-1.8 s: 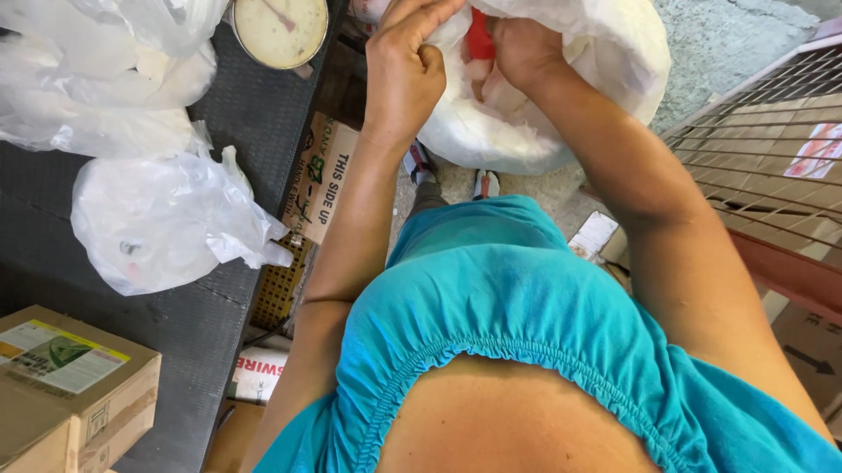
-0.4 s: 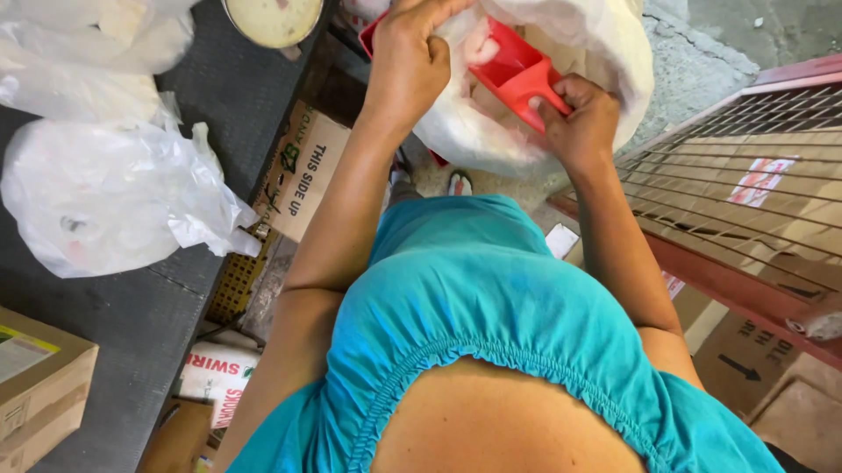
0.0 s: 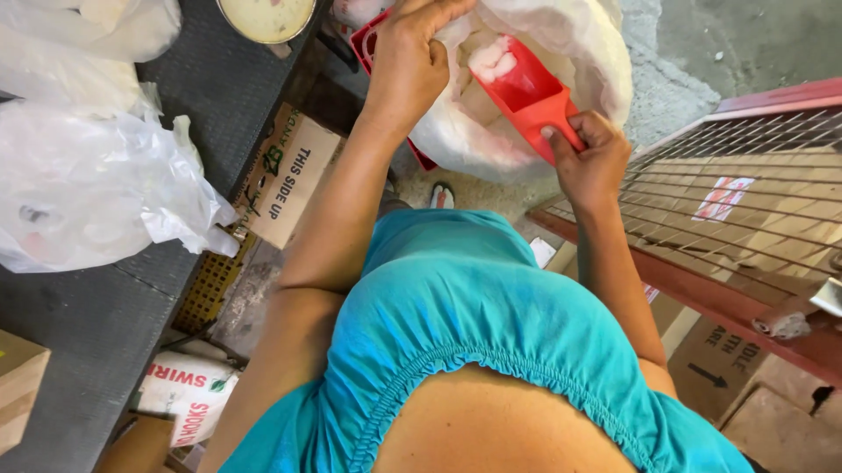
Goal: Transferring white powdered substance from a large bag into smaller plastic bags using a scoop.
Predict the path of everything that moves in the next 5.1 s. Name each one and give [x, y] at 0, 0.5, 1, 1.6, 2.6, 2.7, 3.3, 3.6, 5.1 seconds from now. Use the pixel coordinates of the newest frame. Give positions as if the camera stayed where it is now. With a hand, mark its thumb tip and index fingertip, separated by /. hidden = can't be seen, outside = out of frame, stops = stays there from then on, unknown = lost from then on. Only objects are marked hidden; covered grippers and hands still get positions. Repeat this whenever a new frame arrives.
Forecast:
red plastic scoop: [529, 95] [534, 103] [563, 104] [508, 57] outside outside outside outside outside
left hand: [425, 43]/outside [430, 43]/outside [429, 41]/outside [341, 93]/[343, 64] [133, 21]/outside [149, 28]/outside outside outside outside
right hand: [550, 130]/[571, 138] [558, 137]/[577, 144] [592, 153]/[605, 158] [547, 113]/[563, 112] outside outside outside outside outside

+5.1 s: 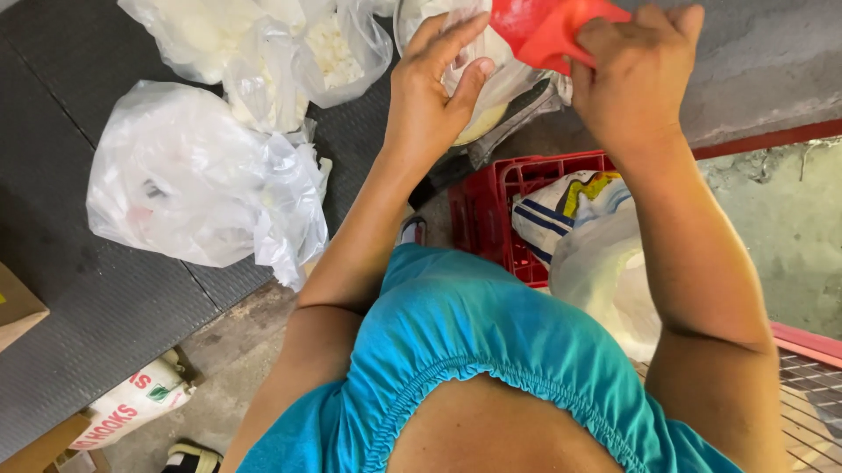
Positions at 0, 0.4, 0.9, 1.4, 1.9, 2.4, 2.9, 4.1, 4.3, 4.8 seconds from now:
red plastic scoop: [550, 26] [599, 94] [709, 209] [691, 252] [609, 205] [568, 149] [565, 163] [600, 223] [607, 231] [610, 245]
left hand: [488, 65]/[484, 19] [529, 94]/[508, 33] [638, 194]/[668, 149] [633, 183]/[667, 145] [570, 166]/[628, 139] [567, 165]/[629, 134] [570, 168]/[626, 141] [565, 173]/[619, 148] stops
right hand: [592, 71]/[591, 59] [618, 100]/[625, 104] [718, 226]/[728, 239] [697, 299]/[702, 309] [611, 233]/[626, 228] [573, 167]/[580, 151] [554, 186]/[568, 170] [604, 253]/[618, 257] [613, 266]/[625, 272] [620, 281]/[630, 287]

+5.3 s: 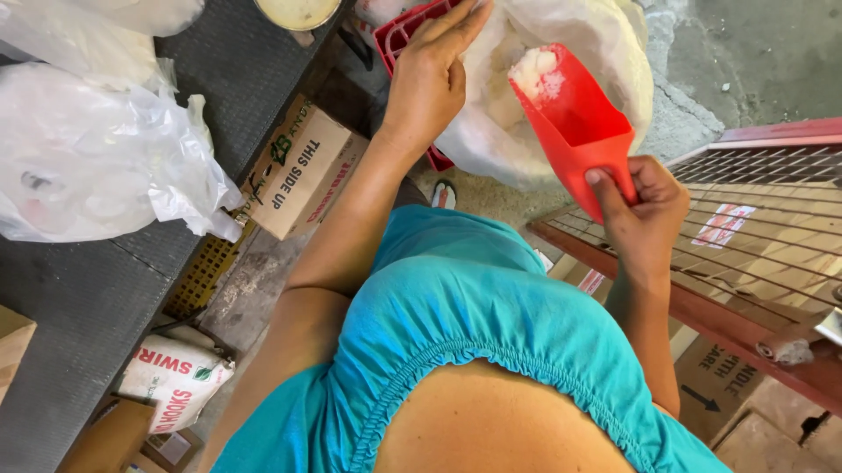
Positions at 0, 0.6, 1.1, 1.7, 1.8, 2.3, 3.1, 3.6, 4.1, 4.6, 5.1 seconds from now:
red plastic scoop: [579, 125] [588, 43] outside outside outside outside outside outside outside outside [602, 57]
left hand: [449, 56]/outside [427, 56]/[434, 3] outside outside outside outside outside outside outside outside [466, 52]/outside
right hand: [596, 172]/[605, 173] [608, 111]/[623, 118] outside outside outside outside outside outside outside outside [617, 93]/[633, 112]

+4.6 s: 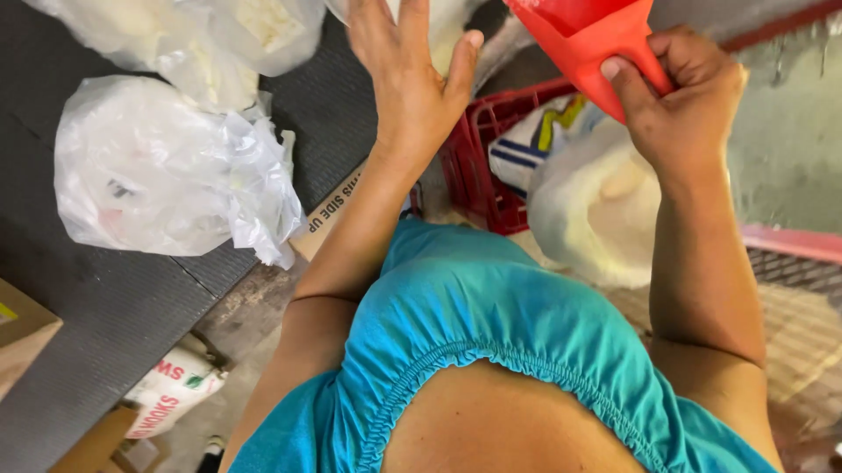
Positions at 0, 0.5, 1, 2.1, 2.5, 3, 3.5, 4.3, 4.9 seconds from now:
red plastic scoop: [592, 33] [721, 146] [665, 178] [557, 100] [545, 113] [558, 109] [586, 137] [642, 166] [696, 106]
left hand: [473, 39]/outside [613, 126]/[645, 75] [591, 118]/[624, 87] [539, 109]/[591, 69] [541, 113]/[594, 73] [545, 114]/[600, 70] [543, 110]/[598, 66] [557, 105]/[604, 63] [481, 48]/[507, 2]
right hand: [616, 61]/[633, 69] [731, 176]/[741, 192] [685, 214]/[697, 218] [571, 107]/[579, 87] [553, 110]/[559, 102] [560, 120]/[569, 111] [598, 160]/[608, 159] [656, 212]/[665, 216] [727, 162]/[746, 159]

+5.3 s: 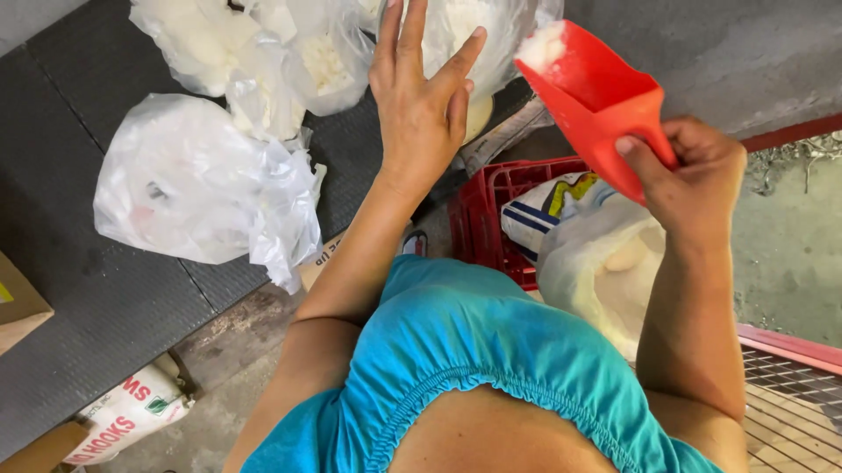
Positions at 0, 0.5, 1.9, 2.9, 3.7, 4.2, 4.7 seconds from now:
red plastic scoop: [601, 105] [547, 48] [536, 32] [519, 43] [735, 251] [629, 225] [574, 175]
left hand: [459, 75]/[481, 32] [432, 63]/[441, 9] [428, 56]/outside [438, 62]/[446, 6] [618, 184]/[649, 152] [589, 174]/[627, 148] [558, 170]/[610, 152]
right hand: [631, 138]/[641, 146] [592, 93]/[598, 83] [577, 70]/[581, 65] [558, 84]/[564, 75] [749, 281]/[754, 296] [634, 264]/[650, 262] [587, 174]/[585, 166]

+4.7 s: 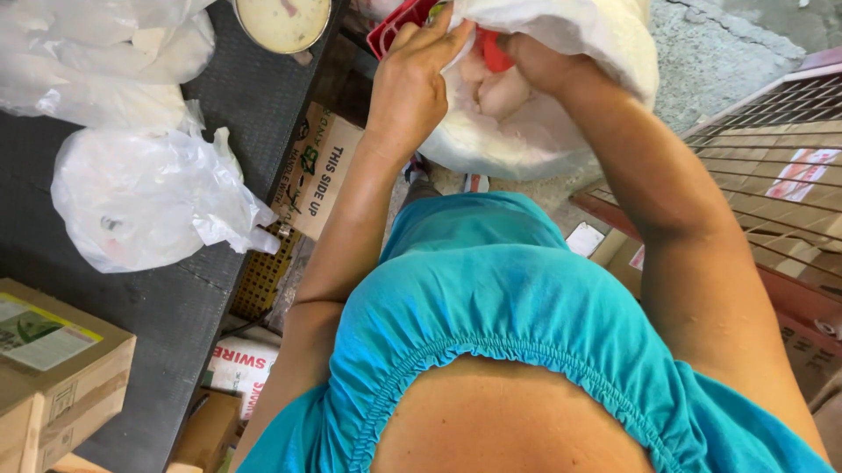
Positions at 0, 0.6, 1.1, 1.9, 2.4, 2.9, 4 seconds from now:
red plastic scoop: [492, 49] [486, 60] [512, 58] [509, 65] [517, 97] [641, 137] outside
left hand: [426, 73]/[466, 22] [426, 71]/[466, 18] [425, 65]/[461, 13] [431, 73]/[468, 19] [430, 60]/[467, 4] [454, 77]/[485, 44] [138, 30]/outside
right hand: [503, 41]/[502, 30] [504, 70]/[498, 50] [536, 79]/[534, 63] [534, 84]/[539, 65] [546, 130]/[559, 125] [663, 195]/[681, 189] outside

